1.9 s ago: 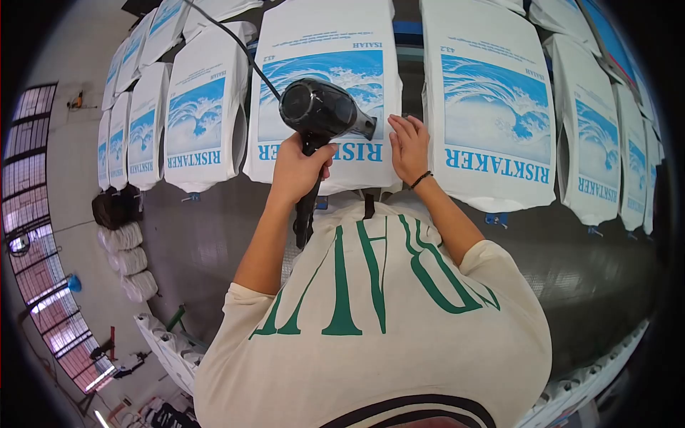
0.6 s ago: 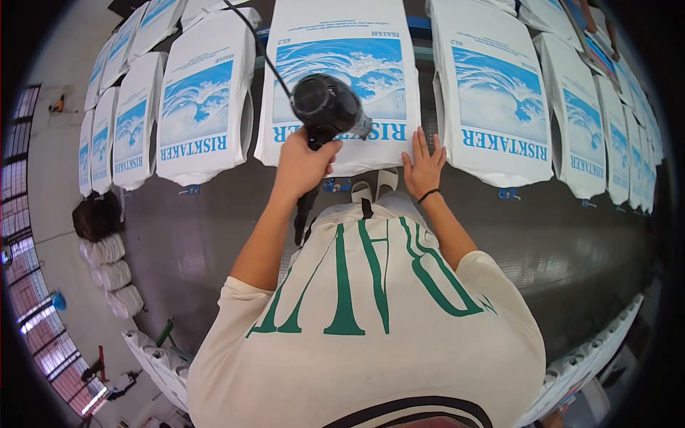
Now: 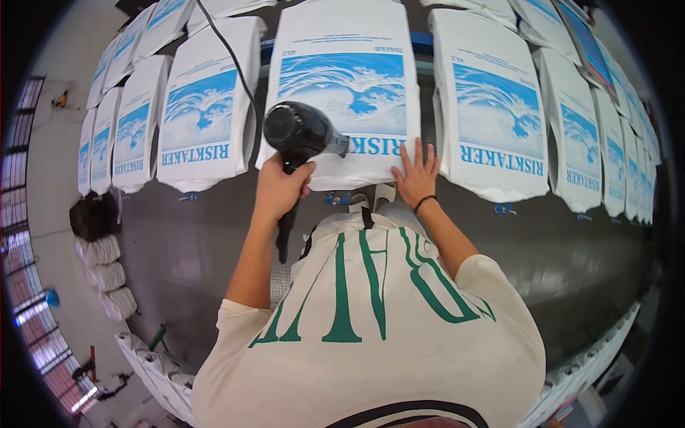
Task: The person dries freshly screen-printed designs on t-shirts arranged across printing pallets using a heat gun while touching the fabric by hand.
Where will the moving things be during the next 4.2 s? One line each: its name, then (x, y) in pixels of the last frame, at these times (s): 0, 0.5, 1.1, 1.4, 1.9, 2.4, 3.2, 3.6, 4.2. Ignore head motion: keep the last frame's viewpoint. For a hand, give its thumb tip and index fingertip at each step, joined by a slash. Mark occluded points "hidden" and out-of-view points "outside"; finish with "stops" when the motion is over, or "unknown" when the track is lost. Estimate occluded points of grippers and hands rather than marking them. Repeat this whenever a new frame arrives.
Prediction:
black hair dryer: (300, 135) (242, 143) (464, 129) (494, 145) (541, 158) (575, 164) (573, 160) (540, 158) (495, 148)
left hand: (313, 165)/(305, 164) (259, 166)/(254, 167) (471, 162)/(459, 160) (505, 173)/(494, 171) (546, 184)/(537, 182) (576, 187)/(568, 185) (573, 185)/(566, 183) (544, 183)/(535, 180) (502, 175)/(491, 175)
right hand: (395, 167)/(402, 144) (396, 174)/(400, 154) (523, 159)/(524, 166) (546, 163)/(550, 155) (546, 175)/(546, 165) (561, 189)/(562, 179) (549, 186)/(553, 173) (536, 185)/(543, 169) (533, 186)/(541, 171)

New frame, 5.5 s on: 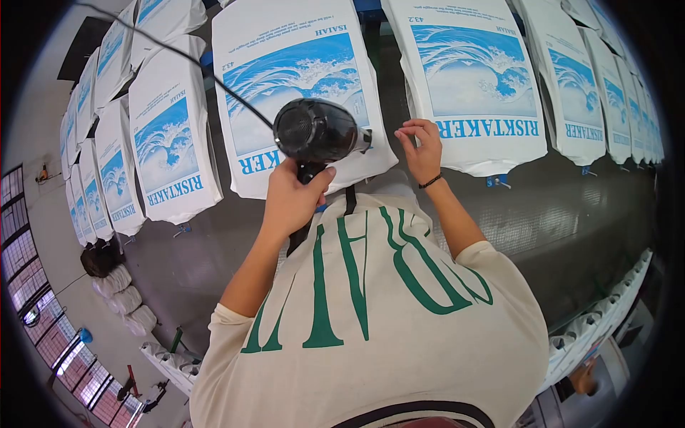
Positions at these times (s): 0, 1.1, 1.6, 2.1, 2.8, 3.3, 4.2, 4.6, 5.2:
black hair dryer: (317, 136) (192, 174) (164, 124) (165, 64) (165, 55) (203, 15) (199, 21) (183, 33) outside
left hand: (332, 172)/(324, 170) (215, 187)/(212, 192) (182, 139)/(181, 145) (180, 76)/(178, 84) (181, 68)/(178, 76) (219, 30)/(214, 39) (215, 35)/(212, 43) (199, 47)/(196, 54) (303, 1)/(295, 7)
right hand: (400, 134)/(403, 130) (368, 99)/(373, 79) (365, 91)/(372, 73) (369, 74)/(370, 58) (367, 63)/(367, 48) stops

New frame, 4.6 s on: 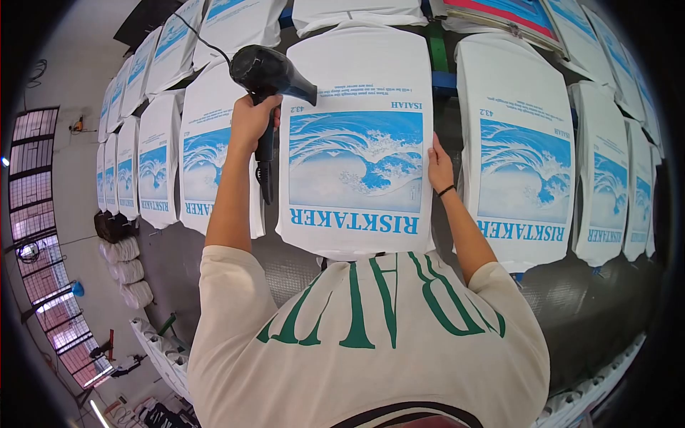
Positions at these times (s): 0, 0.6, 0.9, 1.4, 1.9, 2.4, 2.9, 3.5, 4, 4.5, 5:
black hair dryer: (265, 75) (392, 59) (379, 72) (384, 77) (394, 103) (379, 109) (362, 119) (334, 112) (242, 120) (261, 140) (253, 170)
left hand: (280, 97)/(276, 103) (398, 90)/(388, 93) (389, 105)/(378, 106) (393, 111)/(384, 114) (402, 140)/(391, 139) (387, 142)/(378, 143) (371, 179)/(353, 157) (353, 151)/(344, 152) (256, 143)/(253, 148) (275, 169)/(273, 172) (269, 198)/(267, 200)
right hand: (429, 148)/(432, 132) (427, 147)/(431, 131) (425, 145)/(433, 127) (424, 145)/(433, 135) (435, 164)/(439, 156) (439, 168)/(439, 153) (414, 141)/(411, 124) (408, 139)/(410, 118) (399, 149)/(406, 124) unknown

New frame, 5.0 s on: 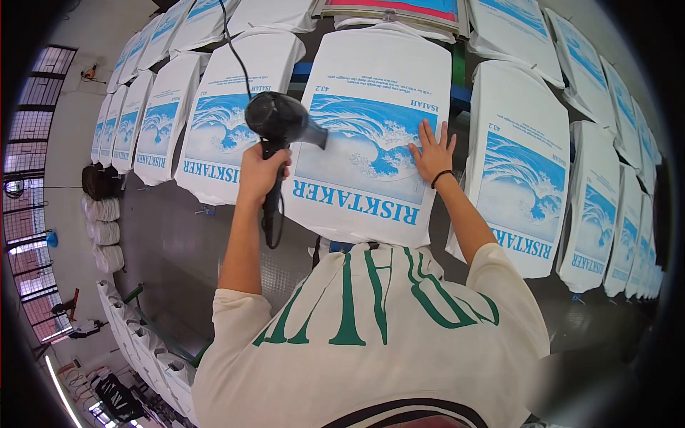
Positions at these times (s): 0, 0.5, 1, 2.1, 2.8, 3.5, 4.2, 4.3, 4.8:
black hair dryer: (279, 122) (368, 133) (407, 130) (345, 152) (314, 166) (317, 194) (586, 261) (600, 289) (594, 316)
left hand: (289, 151)/(285, 154) (370, 172)/(364, 172) (407, 171)/(398, 171) (355, 190)/(347, 190) (319, 201)/(315, 201) (324, 231)/(319, 230) (571, 282)/(565, 269) (586, 302)/(583, 289) (580, 336)/(578, 324)
right hand: (411, 145)/(423, 124) (431, 166)/(439, 148) (441, 171)/(445, 155) (432, 175)/(443, 157) (393, 213)/(402, 189) (404, 222)/(413, 201) (575, 251)/(571, 247) (585, 275)/(581, 267) (582, 319)/(581, 311)

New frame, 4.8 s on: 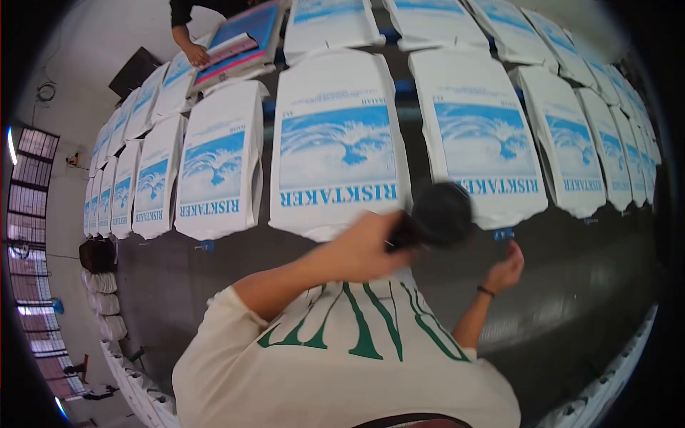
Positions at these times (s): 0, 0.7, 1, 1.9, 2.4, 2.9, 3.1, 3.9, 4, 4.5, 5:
black hair dryer: (437, 217) (369, 160) (345, 164) (233, 187) (331, 173) (307, 178) (253, 187) (244, 97) (249, 88) (309, 56) (323, 55)
left hand: (412, 255)/(406, 241) (365, 191)/(355, 189) (346, 196)/(337, 198) (242, 208)/(239, 211) (339, 199)/(333, 202) (317, 201)/(312, 205) (267, 205)/(263, 209) (252, 114)/(249, 120) (256, 104)/(253, 109) (316, 71)/(310, 77) (330, 71)/(325, 78)
right hand: (519, 253)/(515, 244) (414, 200)/(417, 188) (401, 200)/(407, 186) (399, 200)/(408, 183) (407, 207)/(411, 190) (392, 210)/(394, 188) (389, 211)/(391, 188) (391, 212)/(394, 190) (392, 207)/(398, 185) (398, 149)/(407, 131) (401, 142)/(399, 140)

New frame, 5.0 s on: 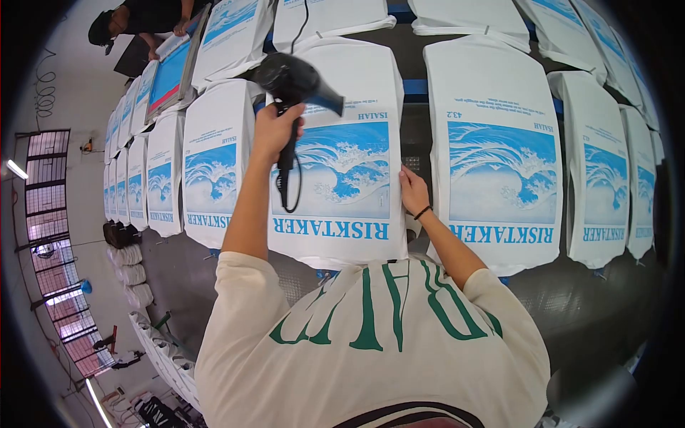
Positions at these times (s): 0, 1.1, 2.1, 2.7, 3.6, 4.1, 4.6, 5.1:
black hair dryer: (292, 83) (335, 97) (221, 174) (310, 122) (276, 194) (219, 212) (301, 236) (435, 253)
left hand: (302, 106)/(298, 112) (345, 124)/(338, 130) (227, 190)/(225, 194) (319, 152)/(313, 153) (290, 220)/(288, 221) (232, 231)/(232, 234) (312, 267)/(309, 261) (439, 286)/(429, 280)
right hand: (401, 171)/(401, 164) (396, 170)/(399, 158) (397, 167)/(399, 147) (405, 170)/(404, 160) (364, 158)/(365, 134) (372, 174)/(376, 149) (404, 225)/(407, 209) (540, 233)/(541, 229)

